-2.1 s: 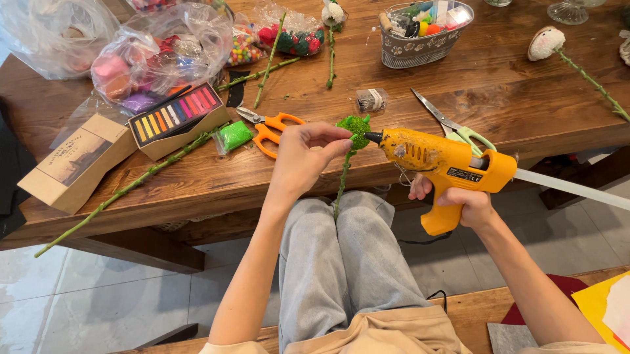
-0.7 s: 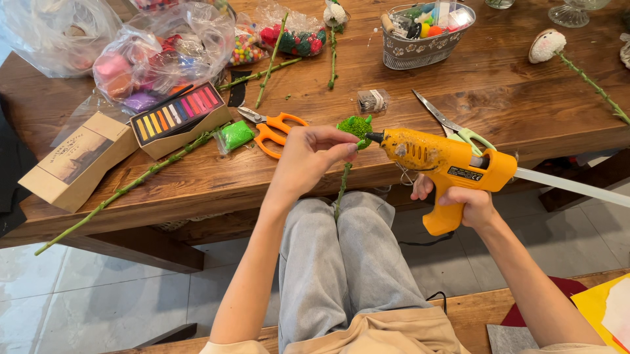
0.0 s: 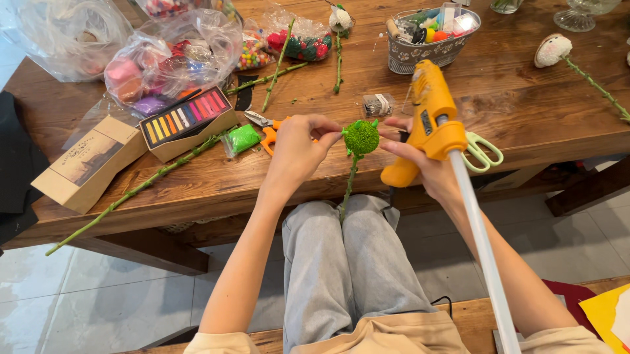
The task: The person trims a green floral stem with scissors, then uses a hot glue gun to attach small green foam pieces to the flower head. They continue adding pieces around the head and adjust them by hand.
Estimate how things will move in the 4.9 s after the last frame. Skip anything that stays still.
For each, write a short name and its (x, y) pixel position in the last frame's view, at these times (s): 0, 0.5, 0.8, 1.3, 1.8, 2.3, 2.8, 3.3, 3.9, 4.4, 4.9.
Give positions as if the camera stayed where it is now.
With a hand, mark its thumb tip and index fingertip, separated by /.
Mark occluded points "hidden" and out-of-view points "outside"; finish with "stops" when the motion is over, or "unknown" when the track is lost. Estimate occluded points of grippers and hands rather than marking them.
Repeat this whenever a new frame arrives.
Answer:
yellow hot glue gun: (431, 116) (416, 117) (414, 116) (413, 117) (414, 117) (414, 116) (415, 116) (415, 116) (416, 117) (417, 117) (421, 118)
left hand: (338, 139)/(344, 132) (340, 136)/(347, 131) (340, 136)/(349, 133) (342, 140)/(349, 136) (340, 138)/(347, 137) (339, 138)/(347, 137) (341, 136)/(348, 136) (349, 134)/(351, 126) (347, 143)/(343, 134) (346, 145)/(343, 136) (354, 140)/(350, 133)
right hand: (388, 148)/(408, 137) (377, 148)/(396, 133) (369, 151)/(387, 131) (369, 145)/(378, 127) (368, 148)/(378, 127) (369, 148)/(381, 127) (371, 150)/(392, 133) (371, 150)/(391, 131) (373, 150)/(393, 131) (376, 150)/(396, 134) (377, 151)/(398, 135)

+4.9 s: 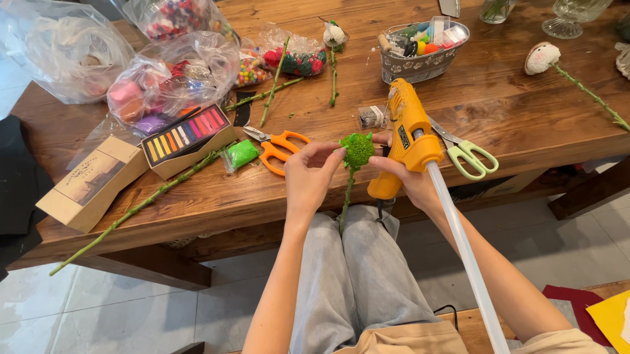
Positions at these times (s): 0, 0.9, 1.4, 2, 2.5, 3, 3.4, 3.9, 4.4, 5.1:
yellow hot glue gun: (411, 130) (432, 127) (477, 127) (477, 137) (403, 129) stops
left hand: (347, 153)/(343, 146) (324, 153)/(328, 151) (337, 158)/(335, 156) (347, 161)/(341, 154) (338, 152)/(333, 146) (337, 155)/(332, 151) (340, 156)/(337, 152) stops
right hand: (369, 163)/(389, 146) (392, 157)/(408, 147) (438, 158)/(442, 137) (453, 180)/(451, 161) (361, 170)/(384, 153) (356, 163)/(377, 149) (354, 163)/(375, 148) (354, 162)/(373, 146) stops

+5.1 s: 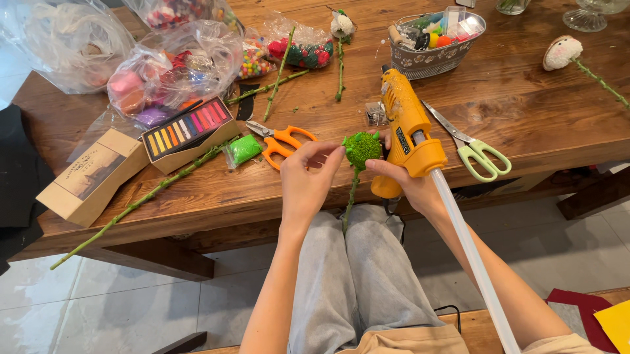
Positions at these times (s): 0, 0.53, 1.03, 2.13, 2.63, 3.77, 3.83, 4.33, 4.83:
yellow hot glue gun: (409, 128) (407, 129) (407, 130) (516, 152) (500, 152) (462, 163) (461, 164) (461, 163) (535, 102)
green flower on a stem: (362, 149) (361, 150) (361, 151) (348, 151) stops
small green foam piece: (345, 145) (345, 146) (347, 152) (328, 154) stops
small green foam piece: hidden hidden hidden (352, 160) hidden (366, 102) (367, 103) (369, 103) (342, 101)
left hand: (346, 154)/(343, 151) (347, 153)/(344, 155) (345, 160)/(342, 158) (342, 140)/(349, 137) (344, 141)/(351, 139) (364, 101)/(366, 95) (365, 102)/(367, 96) (369, 102)/(370, 95) (340, 101)/(342, 96)
right hand: (356, 165)/(376, 148) (360, 166)/(381, 150) (360, 166)/(381, 151) (468, 191)/(465, 175) (442, 186)/(453, 165) (434, 209)/(431, 192) (433, 208)/(430, 191) (436, 210)/(432, 193) (500, 141)/(501, 128)

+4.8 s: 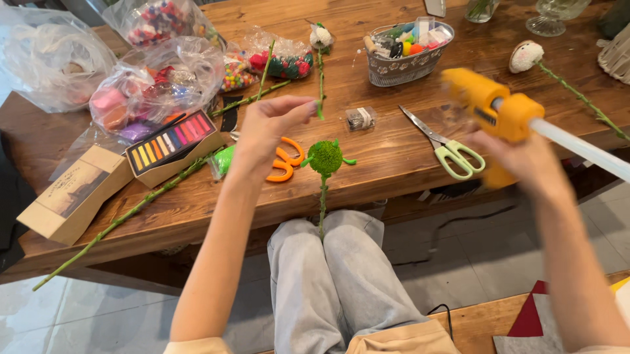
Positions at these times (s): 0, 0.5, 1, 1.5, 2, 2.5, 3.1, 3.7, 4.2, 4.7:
yellow hot glue gun: (492, 106) (488, 92) (479, 93) stops
small green foam piece: (320, 111) (322, 119) (346, 123) (354, 132) (362, 122) (364, 130) (356, 150) (346, 151) stops
left hand: (317, 111)/(320, 107) (320, 118)/(322, 116) (349, 120)/(350, 117) (357, 132)/(361, 122) (364, 129)/(367, 114) (356, 116)/(356, 107) (346, 175)/(327, 137) (336, 173)/(321, 139) stops
right hand: (470, 142)/(471, 131) (453, 112)/(503, 98) (424, 91)/(425, 69) (359, 134)/(351, 109) (366, 127)/(359, 107) (366, 137)/(362, 122) (362, 157)/(362, 148) (352, 156)/(354, 149) (348, 158)/(352, 150) (347, 160)/(350, 152)

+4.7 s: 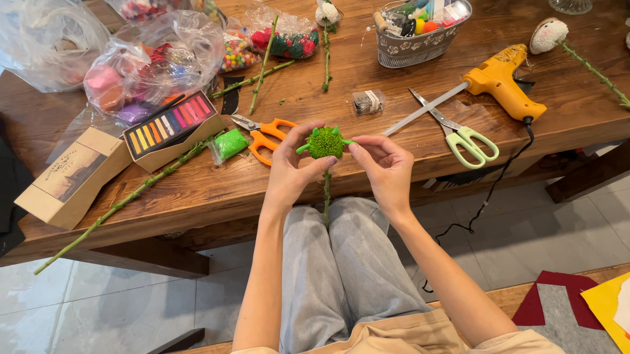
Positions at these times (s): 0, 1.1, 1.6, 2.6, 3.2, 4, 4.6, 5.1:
green flower on a stem: (326, 144) (327, 143) (327, 142) (327, 142) (327, 142) (326, 142) (339, 143) (339, 143)
left hand: (340, 163)/(325, 125) (343, 162)/(328, 125) (344, 162)/(328, 124) (343, 162)/(328, 124) (343, 162)/(328, 124) (341, 163)/(325, 122) (317, 153)/(326, 150) (335, 153)/(340, 153)
right hand: (352, 148)/(356, 140) (356, 148)/(358, 141) (354, 148)/(356, 140) (352, 146)/(352, 139) (354, 146)/(352, 139) (374, 137)/(363, 132) (480, 144)/(478, 137) (500, 94)/(537, 63)

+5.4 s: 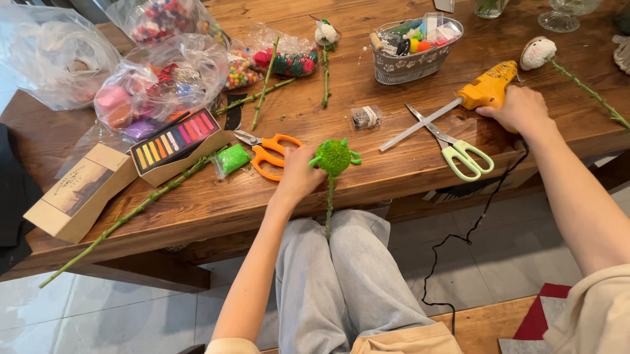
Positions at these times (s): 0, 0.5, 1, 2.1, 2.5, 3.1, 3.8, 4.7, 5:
yellow hot glue gun: (489, 89) (555, 63) (556, 147) (456, 213) (455, 213) (453, 213) (452, 214) (452, 208) (464, 141)
small green foam piece: hidden hidden (327, 205) (373, 187) (374, 188) (370, 190) (368, 190) (367, 196) (334, 188)
left hand: (327, 168)/(327, 169) (319, 167)/(324, 153) (325, 213)/(320, 206) (374, 195)/(367, 189) (375, 195)/(369, 189) (367, 198)/(365, 191) (364, 196)/(364, 190) (363, 202)/(364, 197) (338, 199)/(328, 192)
right hand: (467, 110)/(504, 101) (532, 96)/(570, 69) (527, 196)/(508, 172) (458, 262)/(441, 245) (458, 261)/(442, 245) (457, 261)/(440, 245) (455, 262)/(439, 245) (452, 255)/(441, 237) (434, 177)/(446, 161)

